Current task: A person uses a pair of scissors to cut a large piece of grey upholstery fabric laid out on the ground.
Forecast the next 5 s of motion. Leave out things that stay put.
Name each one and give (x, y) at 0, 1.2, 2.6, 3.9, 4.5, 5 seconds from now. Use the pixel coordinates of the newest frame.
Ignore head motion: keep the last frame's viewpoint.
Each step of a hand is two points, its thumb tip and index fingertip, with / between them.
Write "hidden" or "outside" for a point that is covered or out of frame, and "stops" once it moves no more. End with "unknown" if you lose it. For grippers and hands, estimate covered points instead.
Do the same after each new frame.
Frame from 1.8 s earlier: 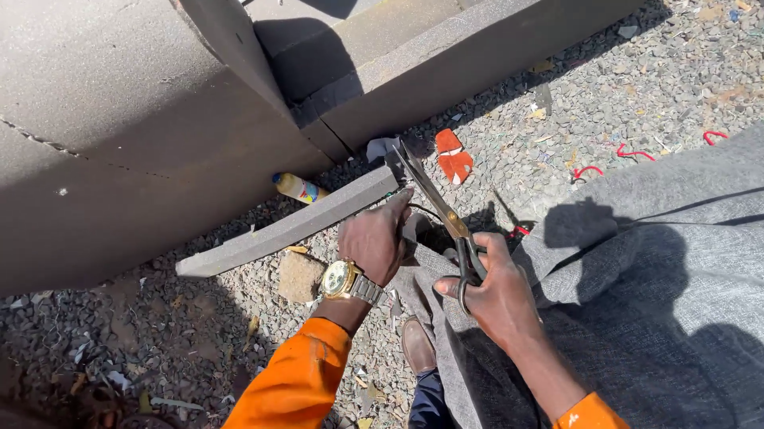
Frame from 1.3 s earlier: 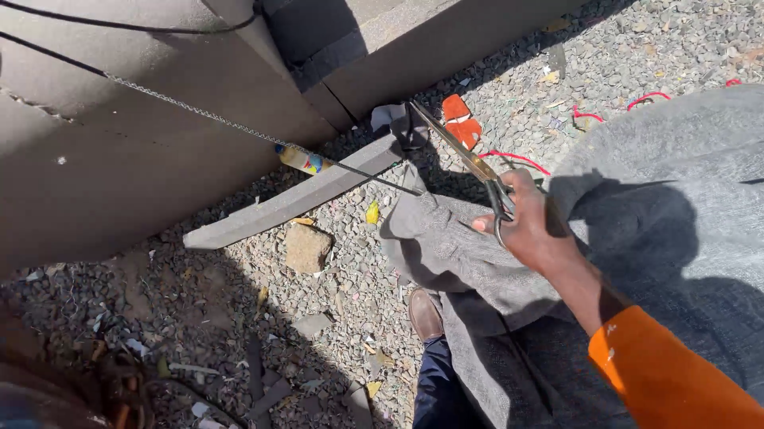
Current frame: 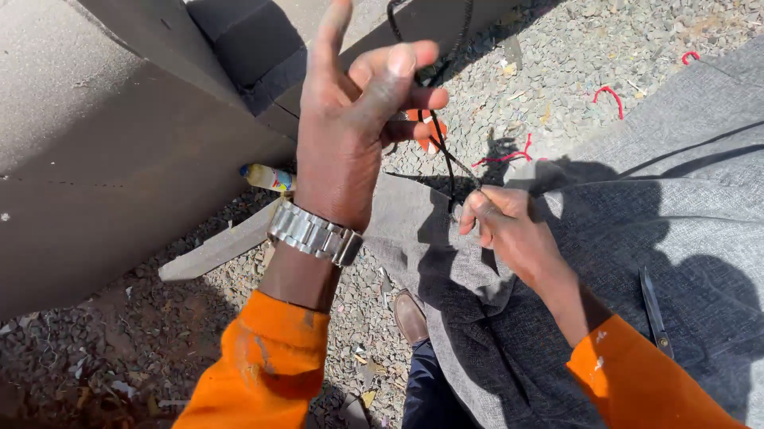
large tailor's scissors: (658, 328) (658, 328) (658, 328) (682, 374) (682, 380) outside
grey upholstery fabric: (609, 250) (633, 284) (707, 304) (721, 400) (653, 354) (638, 334)
black cord: (439, 137) (604, 105) (338, 127) hidden (405, 174) (405, 174)
left hand: (403, 59)/outside (515, 363)/(476, 325) (346, 111)/(334, 120) (522, 372)/(495, 361) (488, 375)/(479, 370) (481, 371)/(483, 366)
right hand: (471, 193)/(467, 230) outside outside/(550, 414) (624, 404)/(658, 398) (642, 419)/(685, 392) outside

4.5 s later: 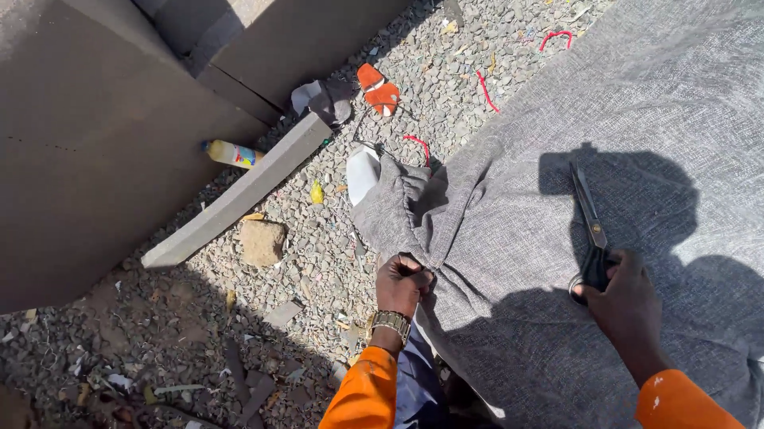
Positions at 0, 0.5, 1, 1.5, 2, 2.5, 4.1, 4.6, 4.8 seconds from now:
large tailor's scissors: (596, 234) (483, 332) (479, 329) (556, 209) (576, 145) (577, 141) (542, 222) (518, 263) (519, 272)
grey upholstery fabric: (585, 232) (577, 223) (578, 225) (556, 204) (548, 166) (556, 147) (691, 172) stops
black cord: (362, 125) (362, 125) (362, 125) (362, 125) (362, 125) (362, 125) (475, 236) (479, 225) (483, 216)
left hand: (431, 277)/(419, 271) (430, 280)/(429, 274) (431, 274)/(428, 271) (402, 238)/(398, 243) (419, 164)/(398, 153) (390, 165)/(377, 139) (458, 343)/(439, 339) (500, 226)/(496, 218) (494, 219)/(487, 214)
right hand: (576, 291)/(614, 258) (511, 377)/(494, 335) (505, 368)/(496, 339) (535, 259)/(565, 220) (544, 183)/(591, 158) (547, 180)/(590, 155) (532, 248)/(524, 226) (496, 319)/(520, 265) (512, 327)/(519, 282)

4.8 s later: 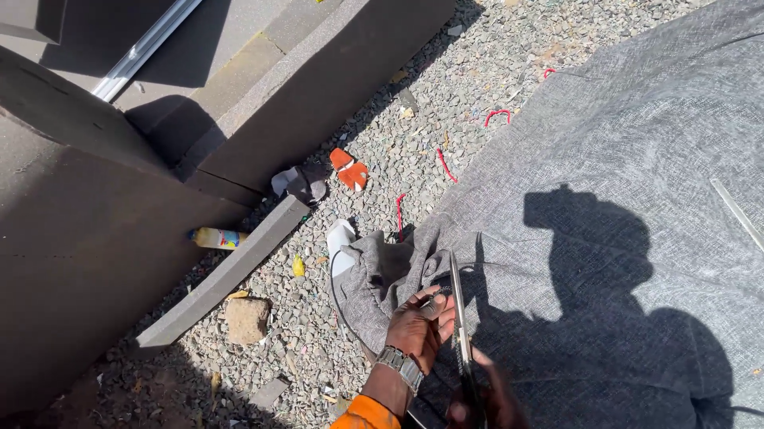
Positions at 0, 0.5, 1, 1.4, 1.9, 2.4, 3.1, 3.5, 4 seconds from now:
large tailor's scissors: (464, 343) (540, 347) (469, 362) (462, 345) (455, 340) (445, 328) (573, 284) stops
grey upholstery fabric: (597, 244) (597, 244) (597, 244) (597, 244) (597, 244) (597, 244) (550, 250) (537, 246) (525, 244)
black cord: (444, 284) (472, 305) (444, 280) (434, 281) (432, 280) (414, 280) (449, 336) (437, 301) (429, 302)
left hand: (442, 295)/(439, 288) (427, 281)/(436, 267) (452, 295)/(446, 290) (445, 300)/(438, 288) (443, 298)/(443, 290) (422, 276)/(424, 276) (380, 328)/(371, 326) (359, 295)/(350, 291) (400, 290)/(381, 294)
right hand: (462, 396)/(470, 350) (557, 355)/(540, 355) (499, 406)/(473, 379) (489, 394)/(467, 352) (494, 394)/(456, 354) (462, 377)/(447, 340) (572, 333)/(573, 302) (412, 354)/(407, 327) (403, 362)/(414, 365)

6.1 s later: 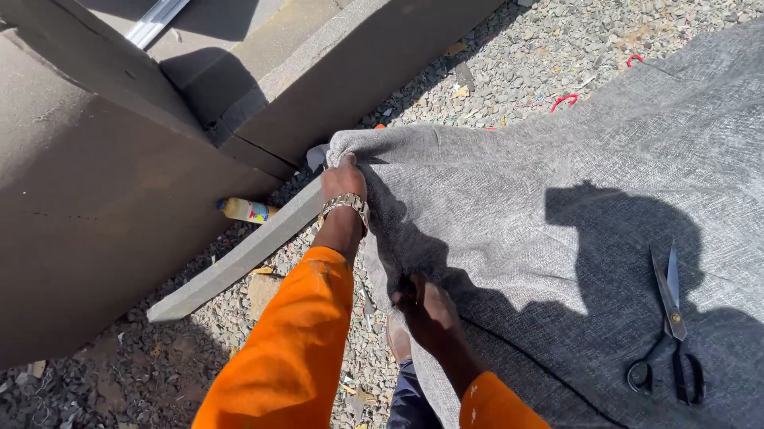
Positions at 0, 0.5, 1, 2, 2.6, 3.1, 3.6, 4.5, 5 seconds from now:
large tailor's scissors: (674, 323) (674, 323) (674, 323) (440, 324) (400, 329) (400, 320) (406, 316) (392, 290) (393, 296)
left hand: (354, 164)/(361, 164) (338, 159)/(331, 165) (353, 167)/(336, 162) (388, 311)/(392, 314) (377, 292)/(371, 284) (380, 303)/(374, 293) (371, 288)/(363, 289) (382, 292)/(375, 280) (391, 281)/(383, 282)

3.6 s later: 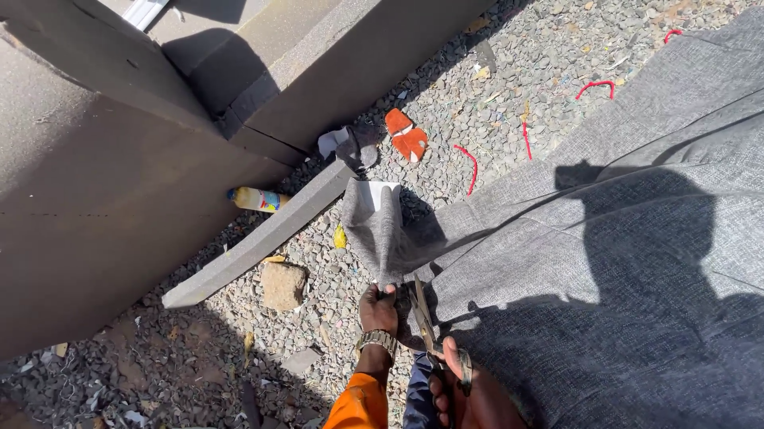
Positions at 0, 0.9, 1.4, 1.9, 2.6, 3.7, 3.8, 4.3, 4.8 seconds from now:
large tailor's scissors: (429, 337) (415, 310) (415, 314) (414, 316) (418, 314) (413, 252) (410, 258) (419, 288) (422, 288)
grey upholstery fabric: (609, 256) (614, 250) (601, 250) (595, 249) (587, 255) stops
left hand: (383, 285)/(376, 286) (395, 292)/(388, 279) (406, 281)/(397, 282) (391, 270)/(403, 276) (409, 270)/(396, 259) (403, 240)/(404, 215) (402, 235)/(406, 216) (412, 242)/(404, 238) (407, 272)/(403, 241)
right hand: (450, 334)/(436, 371) (426, 328)/(416, 335) (425, 340)/(416, 334) (426, 347)/(425, 332) (419, 335)/(416, 330) (419, 261)/(416, 282) (416, 266)/(421, 290) (426, 328)/(423, 303) (427, 324)/(426, 306)

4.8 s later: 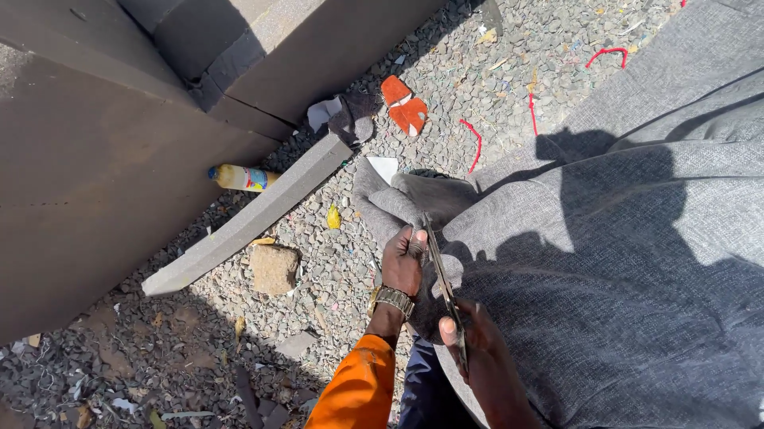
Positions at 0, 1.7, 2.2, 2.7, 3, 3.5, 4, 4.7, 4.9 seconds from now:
large tailor's scissors: (445, 290) hidden hidden hidden outside outside outside outside outside
grey upholstery fabric: (609, 250) outside outside outside (759, 412) (725, 392) (708, 380) (718, 395) (742, 424)
left hand: (416, 262)/(410, 228) outside outside/(536, 419) (488, 389)/(499, 420) (479, 392)/(491, 398) (475, 391)/(475, 379) (465, 383)/(463, 373) (480, 407)/(455, 401) (508, 427)/outside

